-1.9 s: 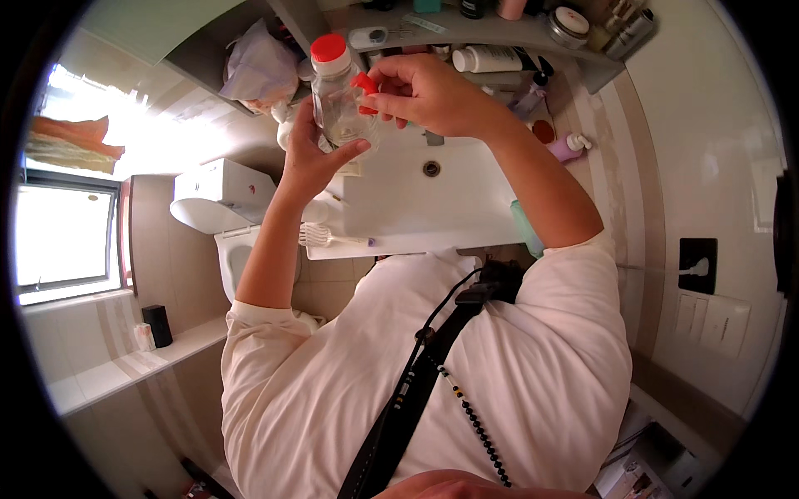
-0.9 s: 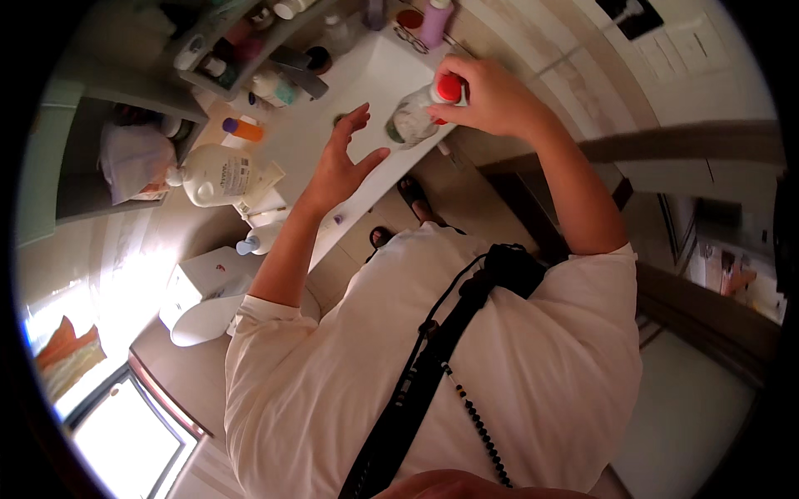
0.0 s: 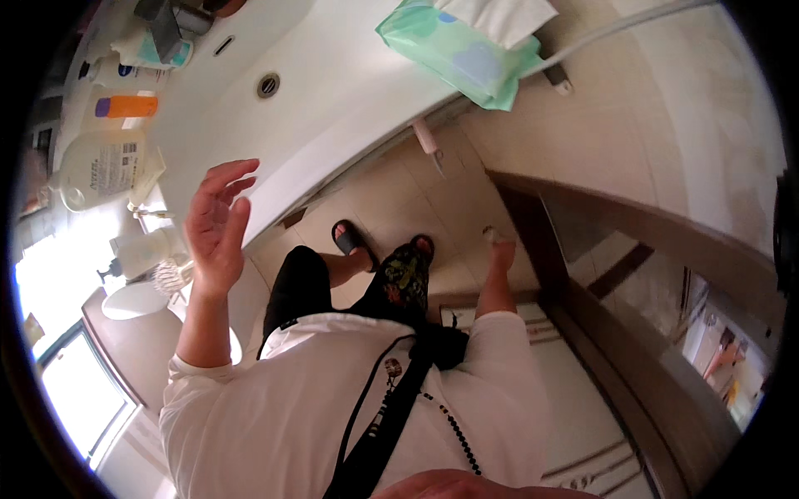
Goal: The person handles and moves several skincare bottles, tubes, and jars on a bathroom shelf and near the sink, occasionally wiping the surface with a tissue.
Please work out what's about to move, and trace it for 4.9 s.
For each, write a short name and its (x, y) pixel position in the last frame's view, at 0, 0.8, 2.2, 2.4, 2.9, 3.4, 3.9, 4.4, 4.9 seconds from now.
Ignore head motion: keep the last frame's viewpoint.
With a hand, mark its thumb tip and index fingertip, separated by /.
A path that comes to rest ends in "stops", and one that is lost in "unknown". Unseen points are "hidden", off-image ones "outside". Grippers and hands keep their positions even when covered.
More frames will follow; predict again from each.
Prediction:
left hand: (244, 199)/(246, 167) (224, 230)/(227, 205) (56, 170)/(70, 141) unknown

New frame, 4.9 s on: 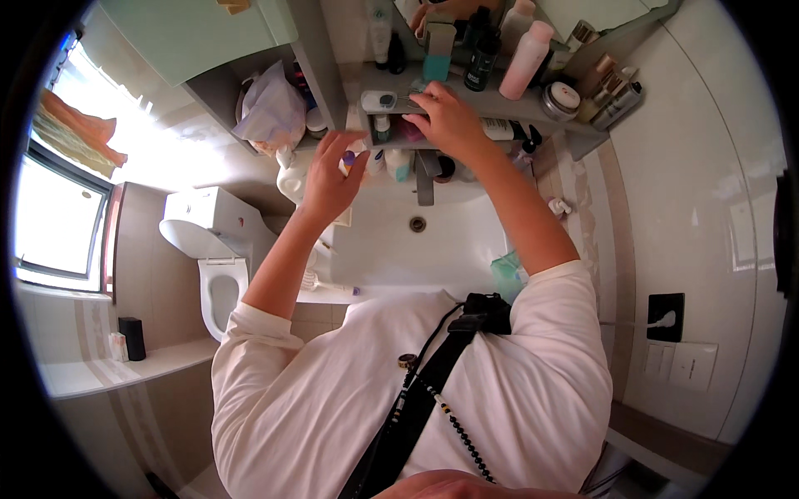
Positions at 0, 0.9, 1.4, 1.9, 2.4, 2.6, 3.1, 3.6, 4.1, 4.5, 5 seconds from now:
small metal scissors: (419, 93) (434, 86) (459, 93) (467, 92) (469, 93) (474, 98) stops
small light-blue packet: (436, 93) (436, 93) (436, 93) (441, 96) (425, 160) (417, 191) (379, 245) (372, 269) (348, 294) (316, 297) (307, 300)
left hand: (367, 155)/(365, 135) (382, 96)/(369, 78) (433, 112)/(435, 86) (429, 99)/(426, 89) (434, 129)/(442, 123) (400, 185)/(400, 179) (368, 246)/(374, 246) (374, 265)/(375, 270) (352, 285)/(350, 286) (316, 291)/(317, 289) (309, 291)/(308, 292)
right hand: (413, 116)/(418, 100) (443, 83)/(447, 86) (474, 104)/(480, 104) (479, 106)/(483, 105) (476, 111)/(480, 107) (433, 174)/(432, 161) (381, 254)/(388, 246) (374, 278)/(382, 270) (370, 265)/(376, 265) (353, 288)/(361, 282) (344, 294)/(349, 281)

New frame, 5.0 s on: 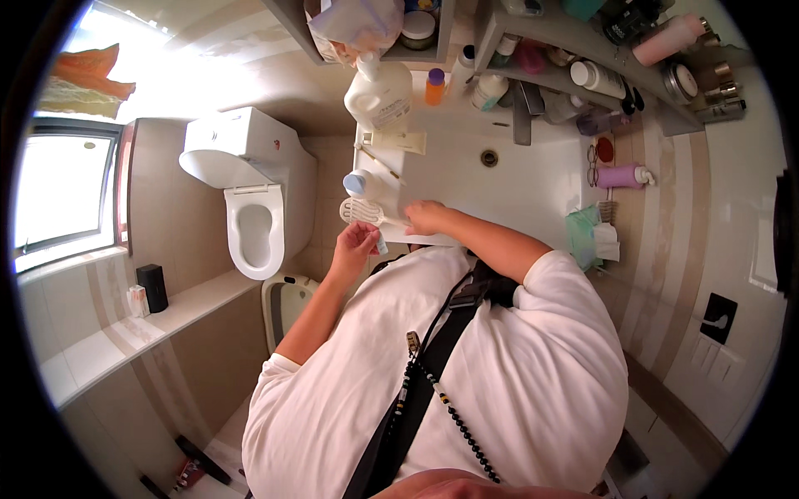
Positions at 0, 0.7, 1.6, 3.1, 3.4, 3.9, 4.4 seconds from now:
small light-blue packet: (380, 245) (362, 237) (373, 222) (443, 192) (450, 195) (462, 192) hidden
left hand: (377, 231)/(376, 232) (351, 230)/(348, 234) (363, 211)/(360, 212) (443, 177)/(442, 174) (452, 177)/(452, 171) (467, 171)/(473, 168) (483, 170)/(482, 172)
right hand: (408, 232)/(413, 216) (427, 200)/(433, 188) (356, 70)/(373, 53) (576, 135)/(577, 142) (708, 104)/(709, 107) (709, 70)/(720, 69) (717, 76)/(726, 68)

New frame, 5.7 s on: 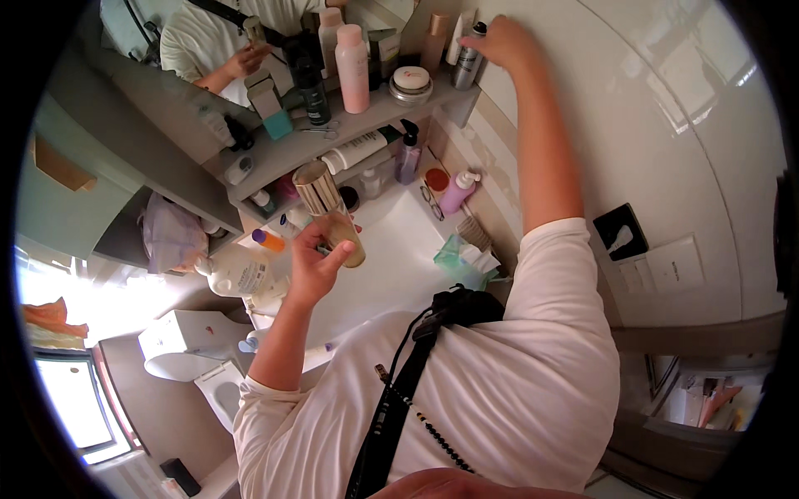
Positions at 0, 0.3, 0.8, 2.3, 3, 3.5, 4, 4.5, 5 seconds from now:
small light-blue packet: (322, 248) (319, 250) (310, 255) (282, 290) hidden hidden hidden hidden hidden
glass bottle with gold cap: (331, 217) (327, 219) (317, 225) (284, 262) (296, 253) (303, 247) (363, 262) (415, 321) (457, 359)
silver spray can: (469, 57) (478, 56) (477, 61) (450, 102) (491, 140) (483, 200) (494, 306) (505, 376) (494, 398)
left hand: (355, 241)/(347, 217) (350, 244)/(344, 224) (334, 244)/(334, 231) (304, 282)/(305, 269) (315, 272)/(317, 263) (319, 267)/(320, 249) (374, 289)/(376, 271) (417, 347)/(418, 333) (459, 381)/(456, 365)
right hand: (463, 43)/(496, 36) (466, 42)/(497, 38) (496, 11)/(506, 18) (453, 57)/(476, 53) (488, 113)/(510, 106) (474, 192)/(492, 178) (488, 308)/(503, 289) (505, 375)/(519, 373) (494, 399)/(507, 397)

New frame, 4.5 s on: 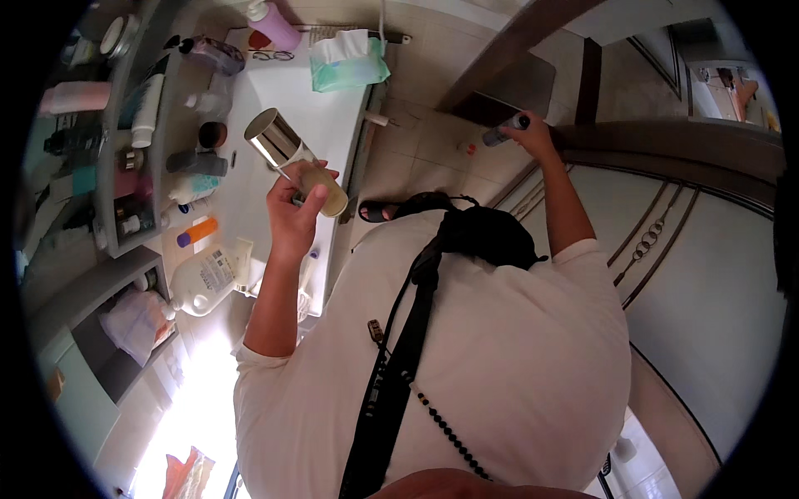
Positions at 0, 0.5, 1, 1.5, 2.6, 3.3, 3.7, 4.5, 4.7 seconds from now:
glass bottle with gold cap: (297, 163) (370, 156) (380, 173) (385, 179) (340, 151) (177, 179) (127, 162) outside outside
silver spray can: (504, 130) (523, 162) (504, 163) (485, 161) (470, 220) hidden hidden hidden hidden
left hand: (324, 185)/(321, 169) (413, 176)/(402, 160) (415, 183)/(404, 170) (412, 182)/(401, 171) (365, 182)/(361, 169) (164, 256)/(221, 189) (167, 220)/(177, 180) (204, 203)/(211, 190) (201, 201)/(209, 186)
right hand: (502, 130)/(517, 117) (523, 163)/(535, 151) (505, 165)/(513, 158) (484, 161)/(493, 158) (393, 138)/(381, 140) (118, 194)/(138, 192) (69, 165)/(87, 179) unknown

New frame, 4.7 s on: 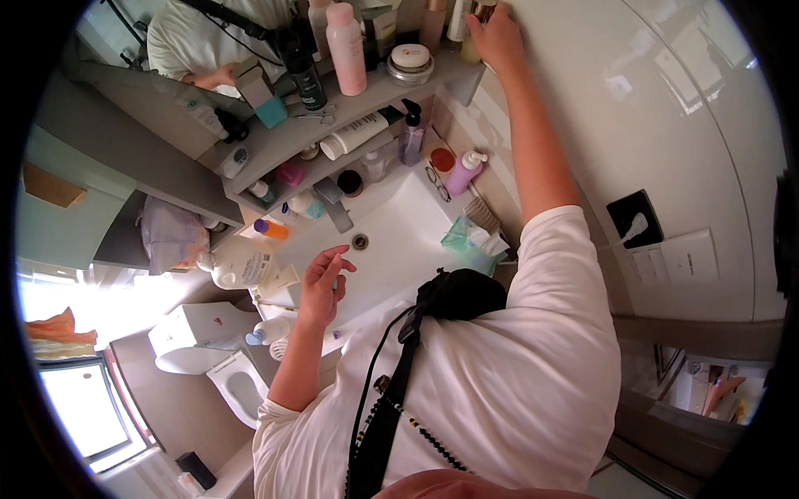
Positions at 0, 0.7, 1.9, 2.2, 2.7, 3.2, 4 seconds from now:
white JOMTAM tube: (458, 20) (458, 20) (467, 2) (467, 8) (459, 21) (434, 49) (341, 176)
left hand: (337, 256)/(347, 249) (339, 254)/(347, 246) (327, 257)/(336, 249) (326, 255)/(334, 247) (325, 255)/(334, 248) (327, 253)/(335, 246) (332, 293)/(358, 262)
right hand: (469, 17)/(497, 9) (471, 2)/outside outside outside outside outside (320, 55)/(325, 72)

